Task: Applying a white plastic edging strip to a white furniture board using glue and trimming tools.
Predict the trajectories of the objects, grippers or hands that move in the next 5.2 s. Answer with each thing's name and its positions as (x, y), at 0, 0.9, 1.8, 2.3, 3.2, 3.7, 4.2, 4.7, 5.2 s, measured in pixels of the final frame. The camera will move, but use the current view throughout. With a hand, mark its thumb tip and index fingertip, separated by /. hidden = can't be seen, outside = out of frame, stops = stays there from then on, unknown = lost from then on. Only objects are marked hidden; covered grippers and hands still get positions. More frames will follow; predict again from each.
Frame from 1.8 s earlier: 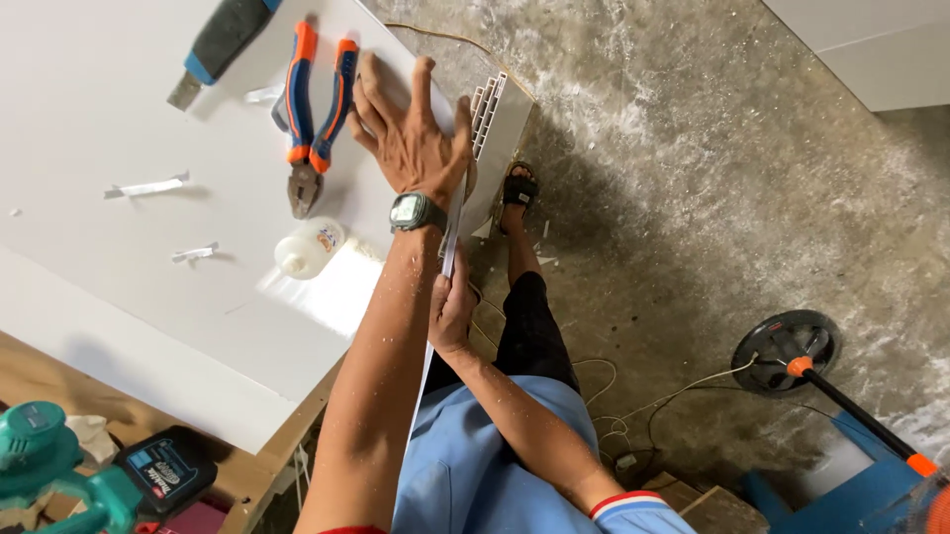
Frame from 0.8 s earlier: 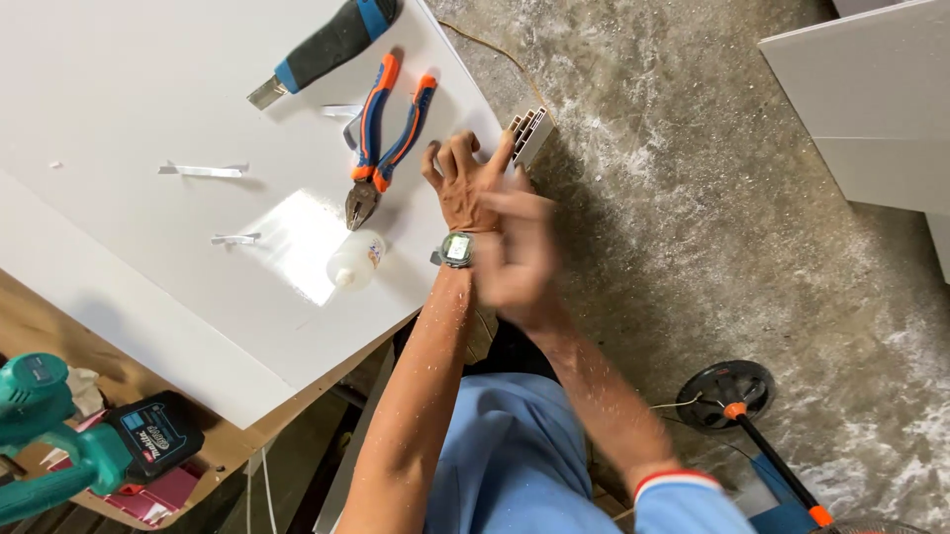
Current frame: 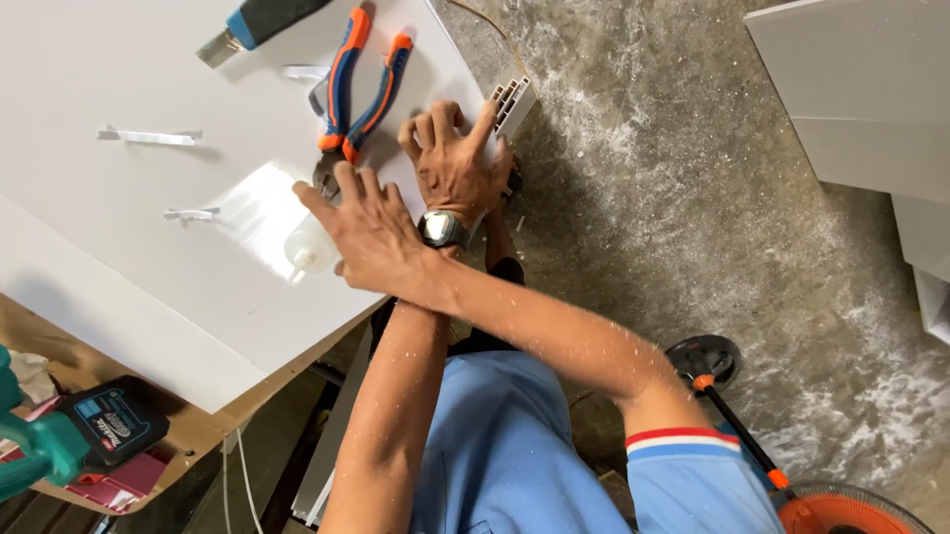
translucent white glue bottle: (312, 243) (590, 153) (607, 153) (603, 151) (618, 117) (613, 114) stops
long white plastic edging strip: (321, 498) (347, 430) (364, 409) (392, 358) (382, 351) stops
left hand: (500, 142)/(492, 102) (497, 140)/(485, 93) (507, 128)/(487, 78) (493, 79)/(435, 82) (482, 89)/(447, 78) (485, 79)/(445, 74) (492, 80)/(450, 78) (488, 92)/(449, 77) (490, 90)/(447, 76)
right hand: (348, 264)/(298, 185) (578, 179)/(596, 138) (601, 171)/(604, 136) (593, 163)/(594, 138) (604, 132)/(604, 101) (595, 127)/(599, 96) (596, 123)/(599, 91) (597, 118)/(604, 91) (595, 115)/(603, 87)

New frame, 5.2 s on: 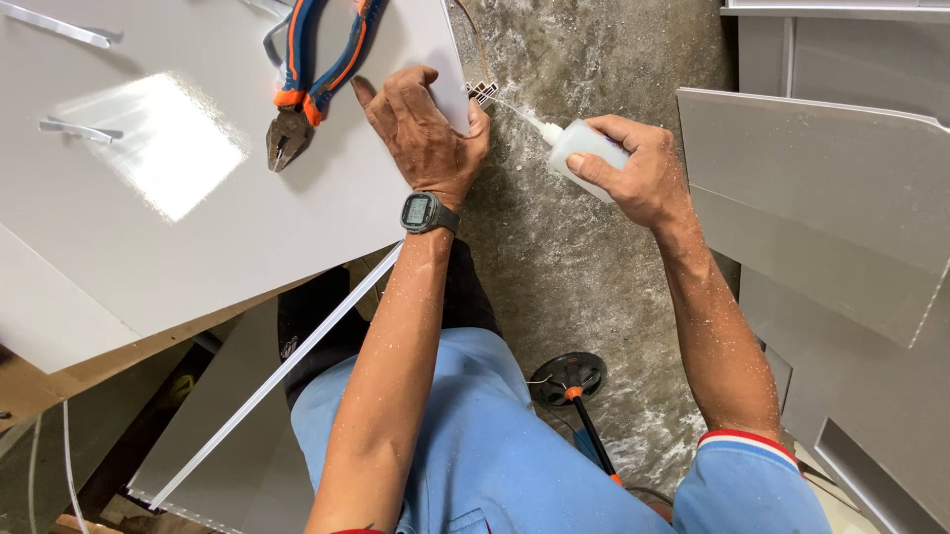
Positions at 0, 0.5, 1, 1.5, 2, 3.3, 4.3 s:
translucent white glue bottle: (588, 157) (590, 159) (591, 168) (597, 123) (535, 66) (527, 46) (179, 186)
long white plastic edging strip: (300, 352) (305, 350) (304, 352) (315, 367) (314, 360) (314, 366) (318, 356)
left hand: (470, 99)/(431, 73) (472, 102)/(433, 74) (473, 105)/(436, 73) (480, 118)/(443, 79) (484, 114)/(447, 78) (482, 119)/(443, 84) (478, 118)/(440, 80)
right hand: (569, 159)/(578, 131) (572, 161)/(577, 134) (571, 167)/(575, 139) (565, 136)/(585, 83) (514, 74)/(538, 30) (486, 61)/(544, 7) (372, 68)/(299, 6)

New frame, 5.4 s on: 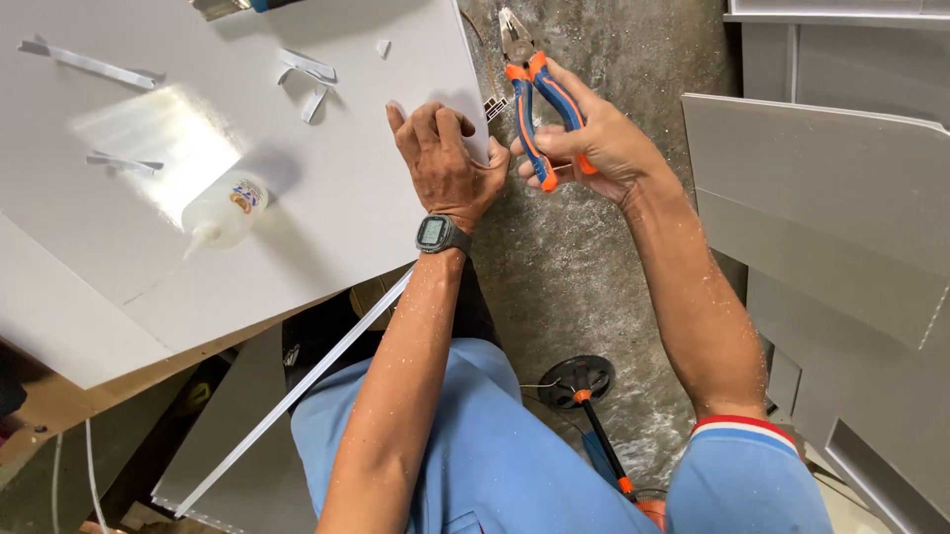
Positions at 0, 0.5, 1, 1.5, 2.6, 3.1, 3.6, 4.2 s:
orange and blue pliers: (537, 98) (550, 96) (519, 128) (539, 149) (521, 169) (526, 165) (530, 162) (535, 163)
long white plastic edging strip: (315, 375) (311, 371) (309, 372) (307, 375) (315, 380) (320, 372) (313, 384) (246, 445)
left hand: (490, 141)/(465, 129) (493, 140)/(468, 128) (528, 139)/(470, 131) (488, 138)/(466, 129) (508, 132)/(468, 114) (502, 116)/(478, 100) (527, 126)/(483, 97) (471, 112)/(493, 86)
right hand: (536, 142)/(539, 59) (532, 155)/(536, 67) (530, 172)/(533, 81) (547, 192)/(547, 105) (524, 217)/(537, 129) (522, 210)/(542, 128) (535, 202)/(544, 123) (535, 205)/(549, 122)

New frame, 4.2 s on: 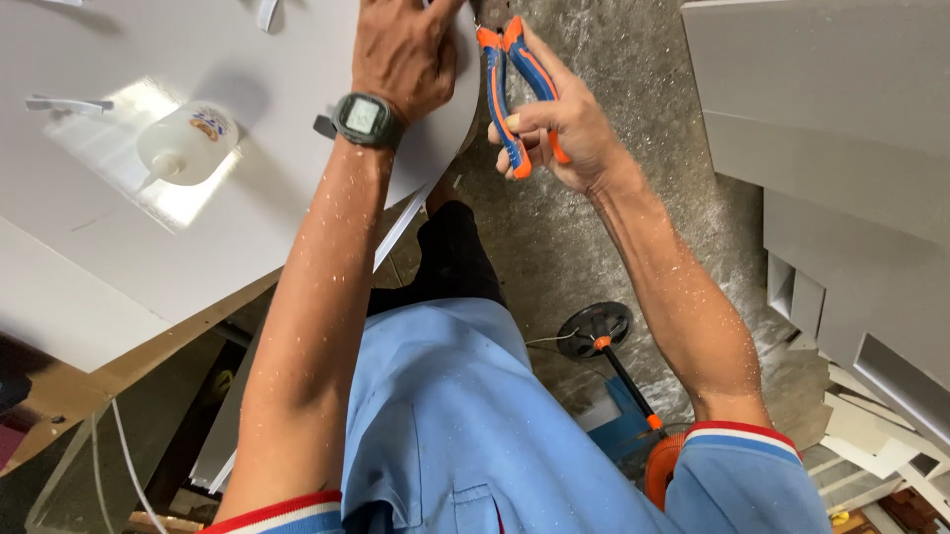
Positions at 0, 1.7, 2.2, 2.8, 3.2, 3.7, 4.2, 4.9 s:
orange and blue pliers: (511, 71) (499, 78) (480, 83) (480, 78) (476, 74) (478, 71) (477, 72) (453, 48)
right hand: (520, 122)/(525, 23) (510, 141)/(515, 15) (484, 144)/(502, 23) (492, 144)/(499, 16) (493, 137)/(490, 9) (509, 134)/(489, 4) (505, 131)/outside (470, 116)/outside

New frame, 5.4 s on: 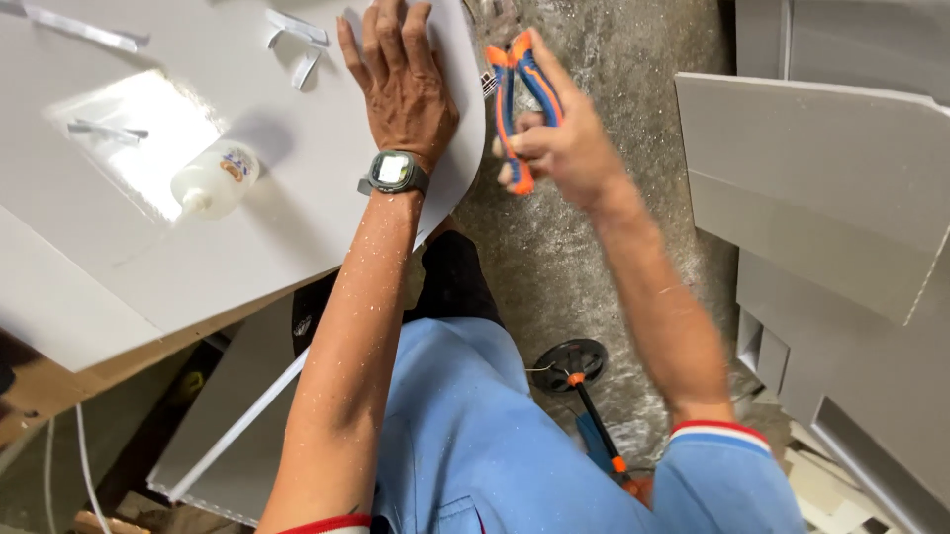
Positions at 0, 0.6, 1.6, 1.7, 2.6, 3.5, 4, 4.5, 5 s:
orange and blue pliers: (518, 86) (499, 94) (535, 53) (563, 66) (577, 212) (455, 236) (341, 172) (313, 163) (313, 163)
left hand: (424, 48)/outside (419, 50)/outside (414, 61)/outside (437, 42)/outside (466, 36)/(483, 41) (450, 55)/(457, 64) (443, 64)/(436, 62) (417, 24)/(445, 25) (268, 222)/(265, 196)
right hand: (504, 152)/(517, 42) (514, 150)/(520, 30) (536, 118)/(542, 6) (539, 124)/(568, 24) (548, 241)/(553, 215) (424, 279)/(458, 222) (330, 226)/(329, 177) (423, 144)/(486, 76) (432, 134)/(443, 61)

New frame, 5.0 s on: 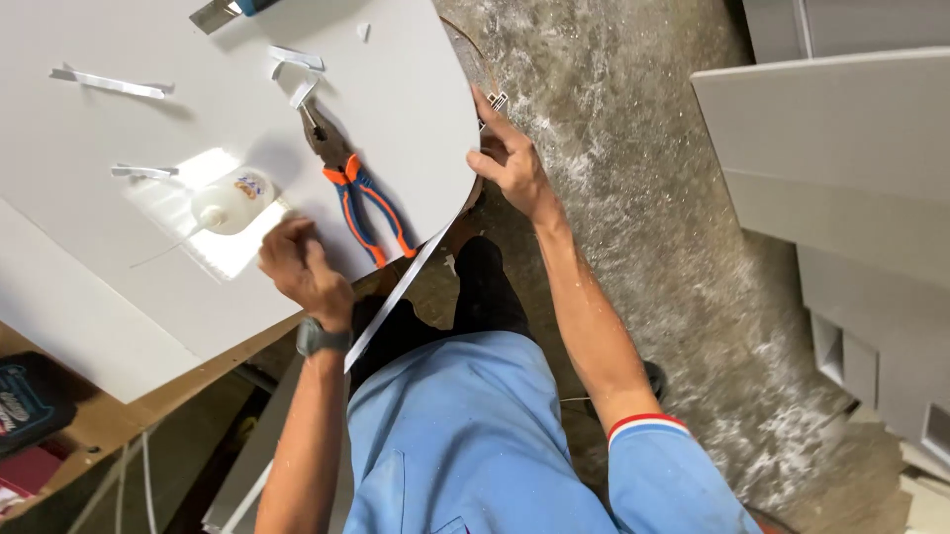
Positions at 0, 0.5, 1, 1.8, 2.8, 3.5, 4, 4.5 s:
left hand: (316, 254)/(313, 228) (326, 257)/(323, 246) (287, 254)/(288, 246) (321, 283)/(285, 325) (392, 311)/(353, 319) (265, 337)/(266, 328) unknown
right hand: (468, 158)/(476, 88) (474, 178)/(480, 106) (537, 263)/(516, 230) (640, 188)/(630, 170) (543, 198)/(516, 173) (313, 298)/(280, 328) (308, 304)/(291, 327) (306, 283)/(280, 297)

